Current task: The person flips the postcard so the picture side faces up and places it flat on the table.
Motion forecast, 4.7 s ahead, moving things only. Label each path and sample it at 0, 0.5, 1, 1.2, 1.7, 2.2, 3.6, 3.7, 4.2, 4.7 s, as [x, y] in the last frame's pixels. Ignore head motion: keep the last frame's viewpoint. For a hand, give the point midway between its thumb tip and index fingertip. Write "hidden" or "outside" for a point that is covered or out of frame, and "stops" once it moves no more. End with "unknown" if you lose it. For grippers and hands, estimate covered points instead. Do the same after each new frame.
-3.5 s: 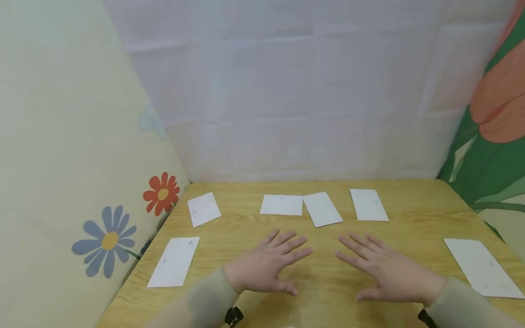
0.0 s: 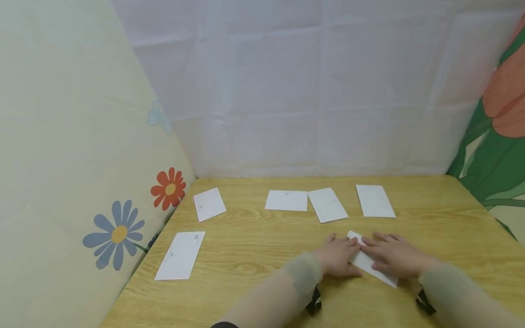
white postcard with blue-bordered calligraphy front: [372, 260] [351, 258] [333, 254] [327, 251] [328, 251] [324, 253] [320, 258] stops
left hand: [344, 256] [319, 248] [304, 246] [298, 248] [295, 249] [288, 252] [285, 246] stops
right hand: [345, 254] [325, 253] [313, 249] [312, 249] [325, 253] [324, 257] [318, 249] [318, 247] stops

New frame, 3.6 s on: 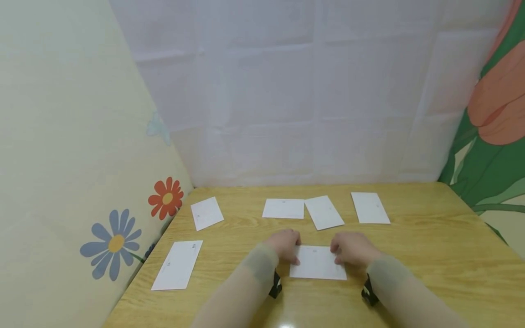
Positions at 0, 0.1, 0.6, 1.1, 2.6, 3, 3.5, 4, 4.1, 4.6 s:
white postcard with blue-bordered calligraphy front: [317, 262] [317, 262] [318, 262] [318, 262] [317, 260] [318, 252] [317, 244] [316, 250] [316, 252] [316, 256]
left hand: [282, 253] [282, 253] [281, 253] [282, 252] [280, 243] [280, 238] [279, 240] [278, 252] [278, 255] [277, 265]
right hand: [315, 256] [315, 253] [316, 251] [316, 251] [316, 243] [318, 236] [321, 240] [320, 255] [321, 258] [320, 268]

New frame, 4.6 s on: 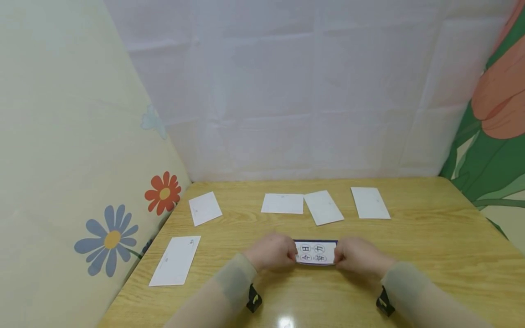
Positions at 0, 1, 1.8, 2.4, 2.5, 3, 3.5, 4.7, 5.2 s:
white postcard with blue-bordered calligraphy front: [315, 252] [314, 256] [313, 255] [313, 255] [313, 255] [315, 254] [329, 253] [344, 253] [355, 254]
white postcard with red front: [176, 261] [176, 261] [176, 261] [176, 261] [176, 261] [176, 261] [178, 256] [195, 255] [224, 259]
left hand: [275, 261] [278, 268] [279, 267] [275, 270] [269, 268] [216, 245] [175, 255] [190, 255] [219, 262]
right hand: [319, 264] [319, 270] [306, 260] [306, 262] [306, 262] [308, 261] [323, 261] [337, 263] [348, 267]

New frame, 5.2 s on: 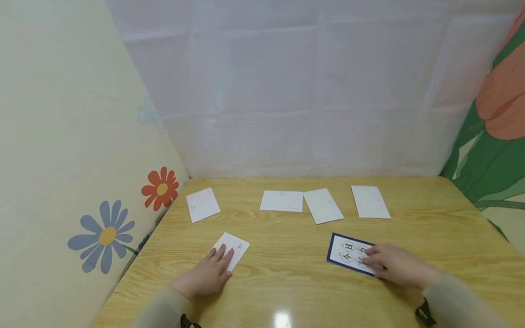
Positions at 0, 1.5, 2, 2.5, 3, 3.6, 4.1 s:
white postcard with blue-bordered calligraphy front: [355, 254] [400, 255] [428, 243] [440, 235] [444, 236] stops
white postcard with red front: [221, 257] [293, 264] [298, 265] stops
left hand: [217, 260] [279, 272] [286, 274] [285, 274] unknown
right hand: [347, 266] [390, 269] [411, 256] [417, 247] [393, 244] [309, 256] [300, 257]

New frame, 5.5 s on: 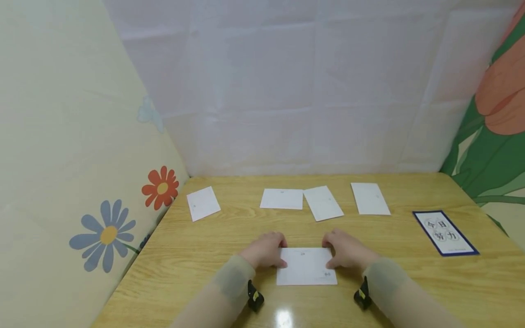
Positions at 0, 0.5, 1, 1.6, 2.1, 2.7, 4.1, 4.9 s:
white postcard with red front: [307, 266] [307, 265] [307, 266] [307, 265] [309, 266] [311, 258] [312, 245] [312, 253]
left hand: [269, 255] [269, 256] [269, 256] [270, 255] [269, 249] [271, 241] [274, 246] [273, 264]
right hand: [306, 256] [306, 255] [306, 254] [305, 254] [308, 248] [313, 239] [319, 246] [318, 263]

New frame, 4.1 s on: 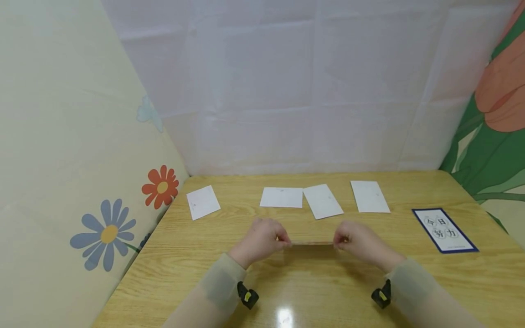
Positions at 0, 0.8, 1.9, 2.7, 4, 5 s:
white postcard with red front: [312, 243] [312, 251] [311, 257] [311, 257] [314, 257] [362, 246]
left hand: [273, 245] [272, 262] [273, 271] [274, 271] [275, 267] [247, 244]
right hand: [318, 245] [317, 261] [315, 271] [298, 271] [301, 271] [351, 258]

